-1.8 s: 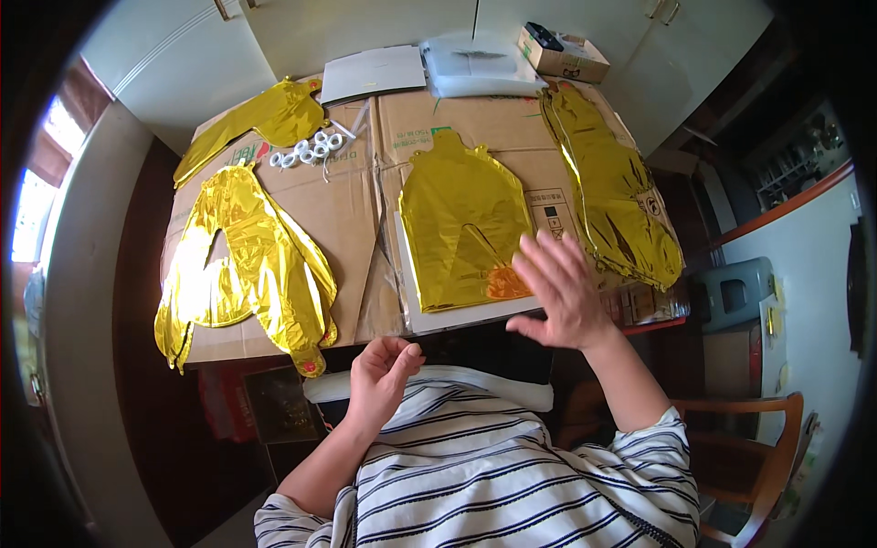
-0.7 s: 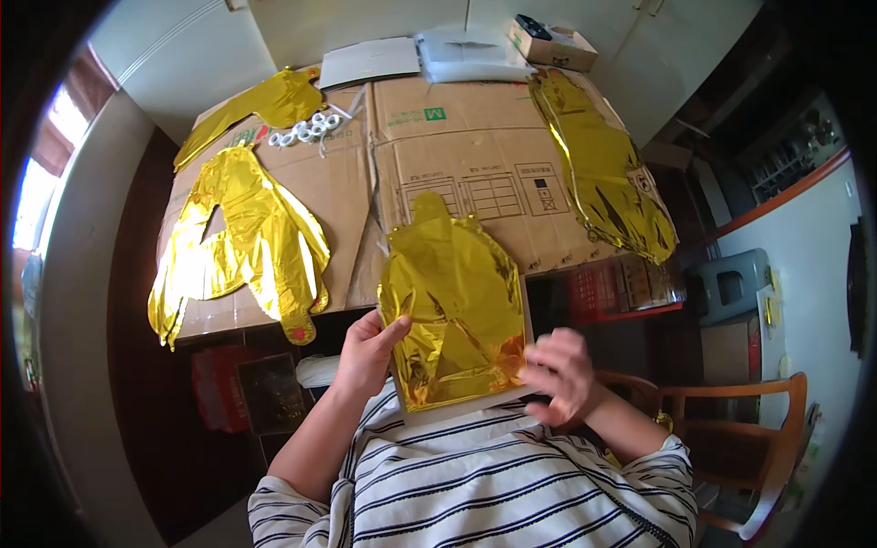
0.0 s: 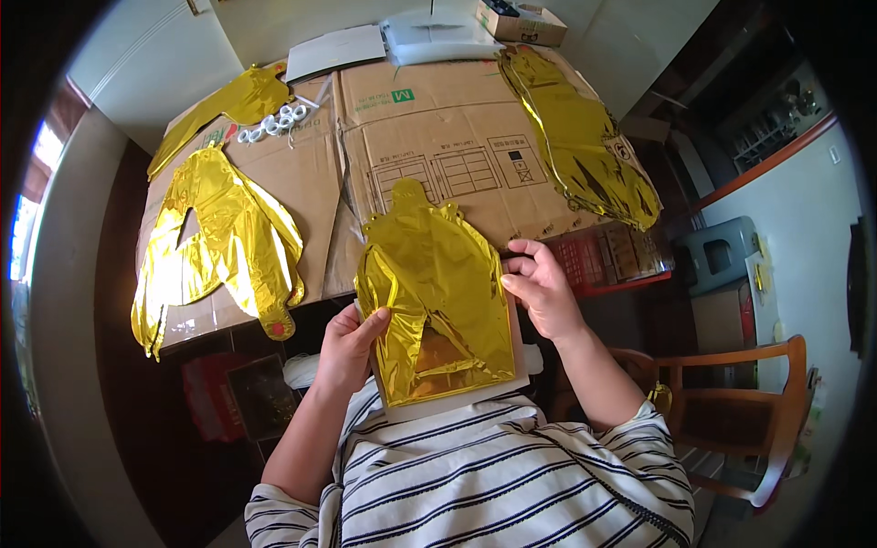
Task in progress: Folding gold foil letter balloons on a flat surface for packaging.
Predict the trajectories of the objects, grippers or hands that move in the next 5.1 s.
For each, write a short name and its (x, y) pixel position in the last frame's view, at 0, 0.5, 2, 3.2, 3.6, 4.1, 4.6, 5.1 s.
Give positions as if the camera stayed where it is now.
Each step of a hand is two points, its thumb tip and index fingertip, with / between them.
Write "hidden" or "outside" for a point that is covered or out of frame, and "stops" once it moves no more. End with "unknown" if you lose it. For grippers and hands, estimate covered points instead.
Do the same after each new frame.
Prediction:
gold foil letter balloon: (436, 301) (433, 307) (439, 337) (437, 355) (436, 347) (438, 342) (433, 340) (431, 339)
left hand: (384, 309)/(390, 302) (380, 318)/(362, 295) (369, 325)/(364, 316) (364, 323)/(363, 323) (361, 319)/(362, 317) (369, 316)/(368, 309) (369, 315)/(365, 304) (369, 315)/(365, 302)
right hand: (504, 277)/(508, 247) (500, 280)/(500, 269) (505, 291)/(499, 282) (505, 288)/(501, 294) (502, 283)/(512, 306) (512, 271)/(505, 294) (509, 269)/(495, 285) (509, 271)/(495, 287)

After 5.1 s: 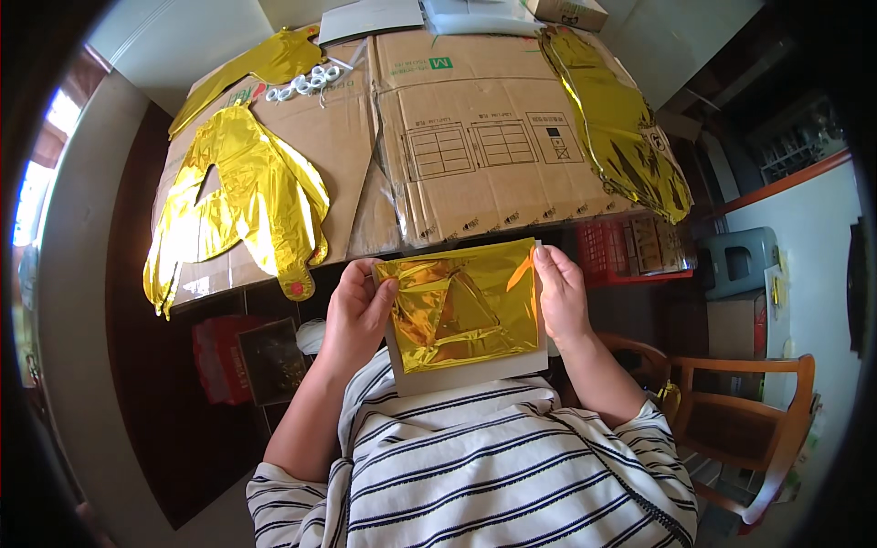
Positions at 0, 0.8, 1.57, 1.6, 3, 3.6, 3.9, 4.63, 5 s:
gold foil letter balloon: (460, 306) (479, 166) (476, 133) stops
white cardboard backing card: (471, 374) (492, 223) (489, 191) stops
left hand: (392, 280)/(388, 266) (405, 152)/(378, 131) (463, 179)/(441, 126) (462, 178)/(441, 126) (411, 188)/(382, 118) (479, 193)/(454, 130) (480, 194)/(451, 122) (370, 198)/(364, 161) (401, 220)/(402, 182)
right hand: (539, 246)/(523, 261) (523, 134)/(521, 145) (522, 148)/(526, 123) (518, 156)/(520, 126) (483, 183)/(498, 126) (500, 178)/(516, 124) (533, 197)/(540, 153) (535, 225)/(530, 190) (549, 216)/(550, 186)

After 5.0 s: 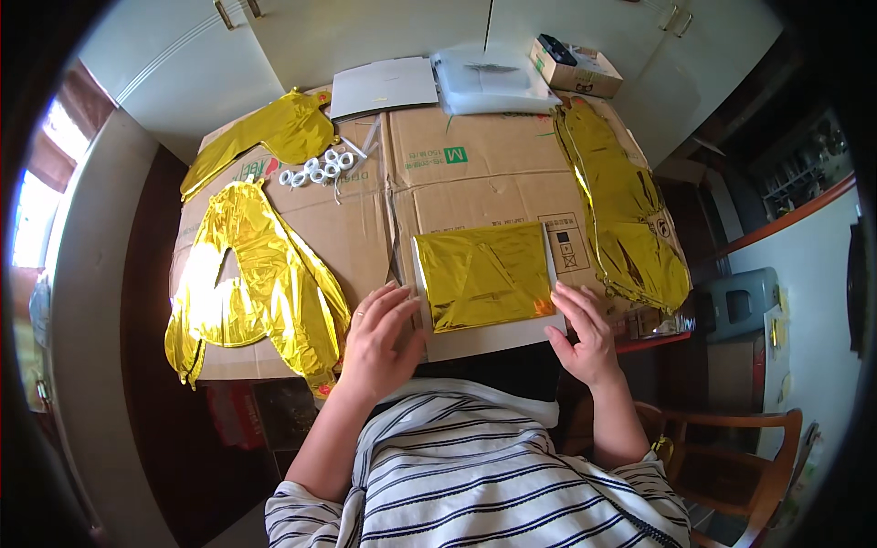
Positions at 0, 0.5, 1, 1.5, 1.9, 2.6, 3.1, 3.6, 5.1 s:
white cardboard backing card: (493, 338) (506, 332) (629, 314) (613, 232) (605, 223) stops
left hand: (418, 331)/(418, 298) (483, 297)/(463, 233) (481, 298)/(459, 235) (431, 271)/(434, 215) (387, 290)/(388, 253) (407, 280)/(400, 243) (411, 248)/(423, 229) (420, 252)/(430, 240) (422, 252)/(426, 244)
right hand: (552, 323)/(555, 298) (554, 327)/(546, 344) (695, 342)/(687, 341) (671, 250)/(665, 256) (565, 288)/(571, 266) (509, 251)/(506, 226) (466, 245)/(466, 228) (468, 257)/(468, 242) (484, 258)/(482, 251)

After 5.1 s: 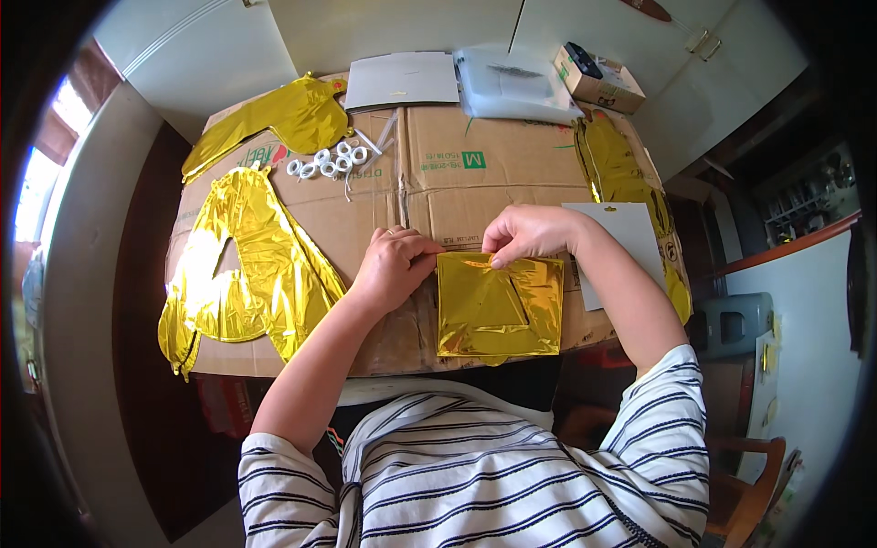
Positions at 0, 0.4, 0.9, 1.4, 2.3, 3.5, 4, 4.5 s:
left hand: (433, 258)/(437, 251) (434, 259)/(435, 252) (432, 268)/(440, 257) (430, 262)/(430, 253) (440, 252)/(438, 263) (430, 253)/(420, 246) (512, 303)/(477, 241) (513, 308)/(480, 242)
right hand: (495, 269)/(493, 261) (494, 270)/(494, 262) (495, 272)/(496, 265) (495, 271)/(499, 264) (497, 272)/(499, 266) (496, 265)/(497, 259) (496, 264)/(501, 260) (523, 255)/(519, 241)

